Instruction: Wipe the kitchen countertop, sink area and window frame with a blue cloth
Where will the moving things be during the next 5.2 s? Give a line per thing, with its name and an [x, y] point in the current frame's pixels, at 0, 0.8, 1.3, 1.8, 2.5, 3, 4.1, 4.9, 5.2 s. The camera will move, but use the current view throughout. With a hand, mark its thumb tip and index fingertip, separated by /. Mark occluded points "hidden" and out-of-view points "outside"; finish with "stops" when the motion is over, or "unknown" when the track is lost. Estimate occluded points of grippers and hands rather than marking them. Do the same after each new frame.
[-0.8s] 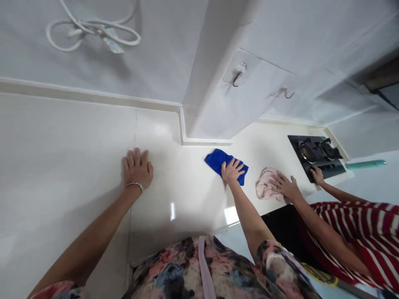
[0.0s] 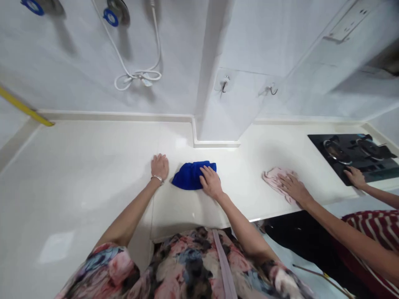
blue cloth: [194, 176] [172, 174] [173, 158] [177, 131] [177, 149] [188, 186] [214, 171] [176, 205] [164, 197]
left hand: [169, 161]/[171, 155] [158, 162]/[155, 155] [182, 158]/[175, 148] [188, 128]/[182, 125] [189, 151]/[186, 141] [190, 190]/[193, 177] [216, 171]/[217, 161] [178, 213]/[177, 195] [167, 203]/[162, 188]
right hand: [201, 177]/[202, 168] [229, 205]/[225, 195] [229, 206]/[224, 195] [228, 208]/[224, 197] [227, 203]/[223, 194] [200, 193]/[198, 180] [222, 173]/[224, 164] [185, 212]/[184, 194] [172, 200]/[168, 184]

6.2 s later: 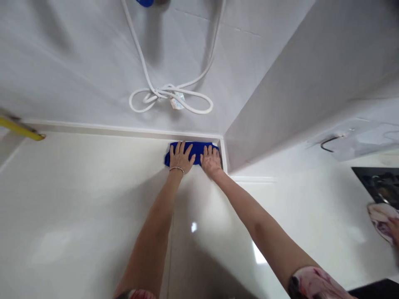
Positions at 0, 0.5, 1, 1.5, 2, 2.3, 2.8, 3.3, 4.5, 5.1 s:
blue cloth: [193, 154] [193, 178] [209, 253] outside outside outside [59, 243] [67, 229] [194, 196] [149, 150]
left hand: [193, 155]/[190, 146] [194, 181]/[191, 167] [211, 259]/[204, 236] outside outside outside [48, 247]/[42, 233] [54, 236]/[45, 224] [200, 200]/[193, 182] [150, 143]/[143, 139]
right hand: [199, 155]/[205, 147] [201, 182]/[202, 169] [222, 259]/[219, 238] outside/[196, 293] outside outside [73, 250]/[72, 227] [83, 234]/[81, 215] [206, 210]/[208, 194] [201, 201]/[200, 188]

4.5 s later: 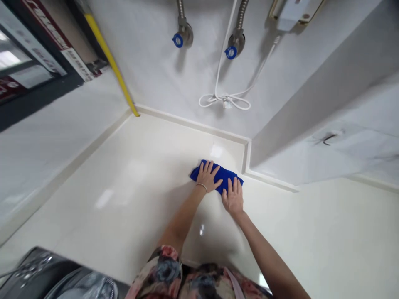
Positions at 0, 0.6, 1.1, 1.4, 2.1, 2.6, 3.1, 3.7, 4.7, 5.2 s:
blue cloth: [217, 177] [192, 136] [147, 129] [127, 138] [138, 214] [135, 230] [59, 225] [64, 204] [125, 135] [142, 129]
left hand: [221, 181]/[218, 167] [195, 131]/[190, 129] [146, 124]/[141, 123] [124, 136]/[119, 135] [141, 216]/[131, 205] [147, 225]/[143, 211] [76, 214]/[72, 205] [80, 193]/[79, 184] [136, 127]/[132, 123] [153, 122]/[148, 118]
right hand: [224, 190]/[228, 179] [222, 181]/[223, 170] [223, 183]/[224, 172] [223, 182]/[224, 173] [225, 194]/[225, 182] [229, 204]/[227, 192] stops

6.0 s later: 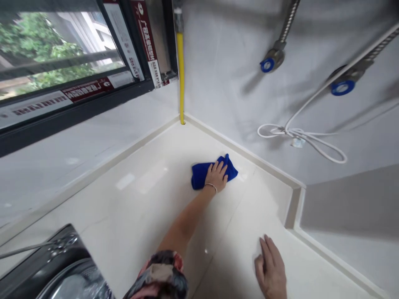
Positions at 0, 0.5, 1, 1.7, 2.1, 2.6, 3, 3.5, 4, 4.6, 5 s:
blue cloth: [214, 172] [232, 214] [208, 249] [251, 217] [268, 186] [268, 183] [259, 222] [245, 292] [177, 253] outside [283, 276]
left hand: [227, 175]/[227, 165] [247, 228]/[249, 211] [220, 270]/[231, 254] [267, 232]/[271, 218] [285, 198]/[287, 191] [286, 193]/[287, 188] [276, 238]/[280, 228] outside [191, 266]/[200, 247] outside outside
right hand: [260, 256]/[262, 239] [261, 254]/[263, 239] [288, 286]/[288, 267] outside outside outside outside outside outside outside outside

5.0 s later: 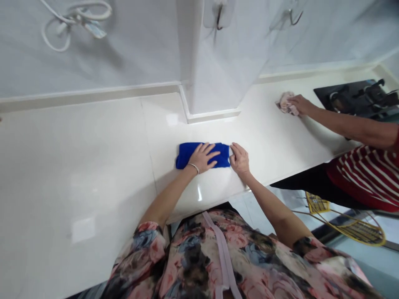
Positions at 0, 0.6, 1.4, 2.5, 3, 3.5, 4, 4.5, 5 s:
blue cloth: [203, 155] [149, 143] [161, 118] [167, 134] [186, 174] [171, 211] [205, 193] [243, 176] [247, 177]
left hand: [216, 163]/[219, 154] [165, 137]/[159, 129] [176, 113]/[174, 105] [182, 130]/[180, 122] [201, 175]/[200, 162] [184, 210]/[185, 196] [218, 197]/[220, 187] [258, 185]/[260, 174] [171, 189]/[160, 175]
right hand: [233, 155]/[229, 146] [232, 156]/[229, 146] [233, 157]/[229, 147] [233, 156]/[229, 147] [232, 155]/[229, 146] [232, 156]/[228, 148] [260, 176]/[257, 167] [276, 185]/[272, 174] [223, 191]/[219, 179]

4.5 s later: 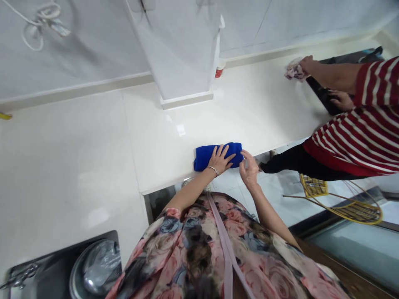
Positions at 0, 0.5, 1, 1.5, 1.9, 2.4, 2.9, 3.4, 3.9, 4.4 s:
blue cloth: [218, 157] [219, 157] [249, 149] [239, 158] [200, 165] [248, 139] [173, 156] [214, 159] [231, 123] [192, 119]
left hand: [231, 164]/[234, 155] [147, 168]/[138, 157] [135, 178]/[124, 172] [135, 178]/[124, 172] unknown
right hand: [243, 162]/[240, 152] [196, 170]/[192, 159] [236, 156]/[235, 149] [229, 161]/[229, 159] [189, 174]/[189, 171] [237, 135]/[241, 128] [160, 167]/[158, 157] [208, 171]/[203, 163] [220, 122]/[225, 114] [179, 121]/[182, 111]

